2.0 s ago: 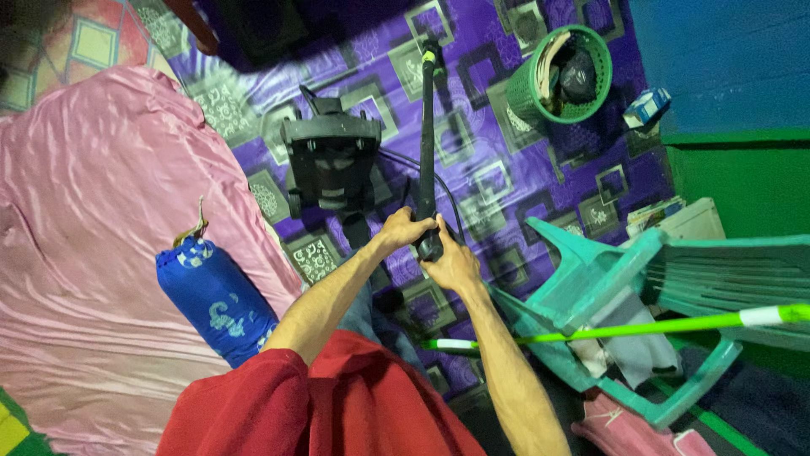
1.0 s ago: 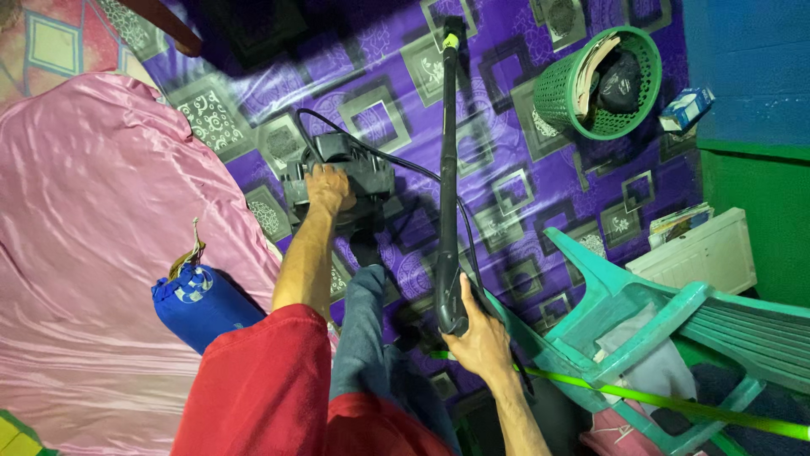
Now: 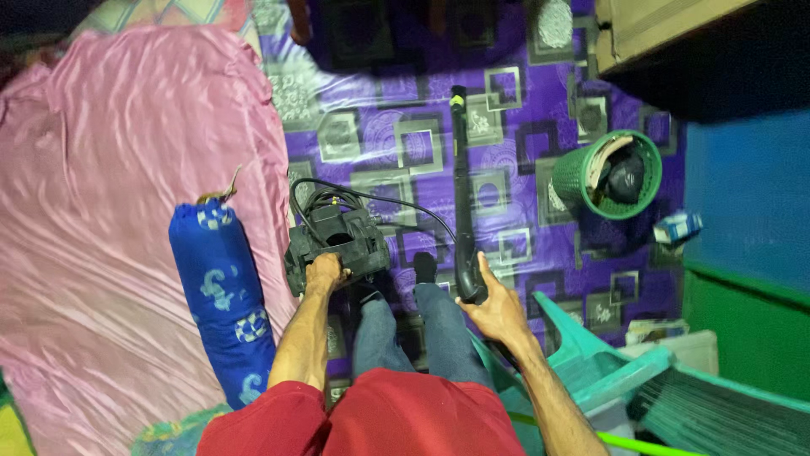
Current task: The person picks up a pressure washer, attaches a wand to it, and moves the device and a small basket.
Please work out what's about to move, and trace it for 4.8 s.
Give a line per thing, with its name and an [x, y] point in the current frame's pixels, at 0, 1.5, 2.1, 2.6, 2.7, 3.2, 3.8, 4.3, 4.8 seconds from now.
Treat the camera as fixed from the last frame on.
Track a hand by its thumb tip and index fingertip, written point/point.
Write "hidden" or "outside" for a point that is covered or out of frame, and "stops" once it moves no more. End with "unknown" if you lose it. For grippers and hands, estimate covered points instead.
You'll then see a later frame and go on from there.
black pressure washer body: [337, 246] [321, 334] [318, 331] [310, 327] stops
black spray wand with green tip: [463, 203] [367, 271] [357, 272] [378, 262] [385, 260] [418, 264] [354, 222] [300, 171] [322, 187]
left hand: [347, 273]/[337, 264] [343, 346]/[320, 332] [347, 320]/[335, 314] [392, 282]/[405, 289] [408, 274]/[425, 287] [466, 281]/[469, 288] [404, 239]/[412, 243] [343, 192]/[354, 197] [390, 204]/[393, 211]
right hand: [458, 302]/[484, 249] [418, 386]/[409, 326] [410, 381]/[399, 322] [427, 351]/[412, 292] [449, 350]/[426, 288] [485, 353]/[472, 296] [431, 290]/[408, 248] [372, 242]/[349, 199] [407, 260]/[387, 225]

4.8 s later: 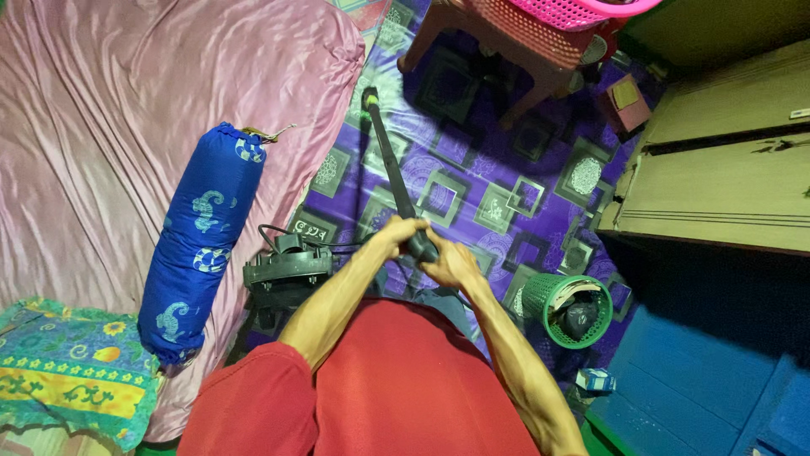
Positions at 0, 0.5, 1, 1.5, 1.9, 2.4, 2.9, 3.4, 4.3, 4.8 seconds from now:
black spray wand with green tip: [394, 175] [394, 205] [380, 166] [381, 200] [392, 252] [416, 291] [393, 226] [388, 209] [424, 271] [410, 201]
left hand: [430, 221]/[427, 228] [427, 258]/[422, 263] [410, 204]/[407, 213] [411, 243]/[409, 251] [429, 296]/[423, 305] [450, 338]/[441, 345] [418, 275]/[411, 278] [409, 255]/[402, 262] [452, 342]/[442, 342] [427, 269]/[413, 264]
right hand: [424, 267]/[424, 234] [426, 303]/[430, 257] [411, 249]/[412, 208] [414, 293]/[415, 249] [432, 352]/[430, 305] [452, 398]/[454, 344] [421, 322]/[421, 276] [414, 298]/[417, 254] [448, 385]/[457, 333] [424, 293]/[433, 252]

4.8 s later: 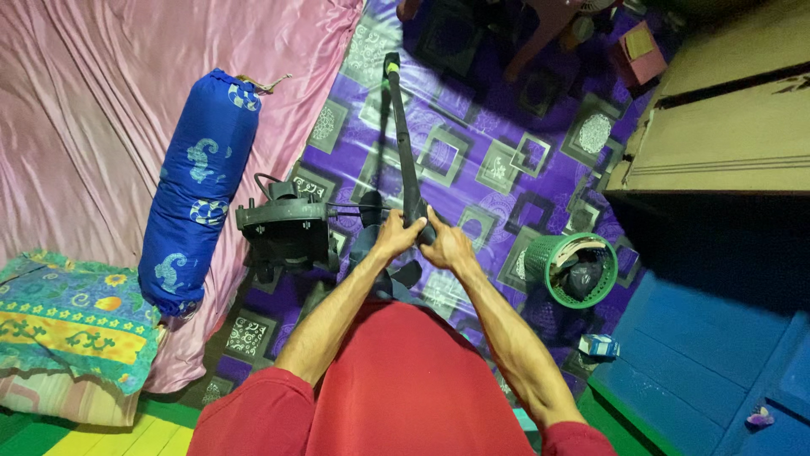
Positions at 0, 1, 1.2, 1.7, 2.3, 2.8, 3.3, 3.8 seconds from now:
black spray wand with green tip: [406, 152] [427, 202] [429, 226] [386, 220] [353, 153] [337, 138] [359, 176] [363, 124]
left hand: [424, 221]/[410, 218] [450, 259]/[445, 269] [456, 291]/[454, 299] [422, 271]/[419, 281] [376, 196]/[371, 204] [364, 180]/[363, 193] [393, 236]/[389, 242] [395, 180]/[384, 191]
right hand: [421, 243]/[430, 203] [446, 300]/[453, 253] [453, 333]/[463, 285] [417, 313]/[417, 265] [376, 239]/[382, 199] [362, 223]/[363, 186] [387, 272]/[394, 223] [385, 214]/[392, 171]

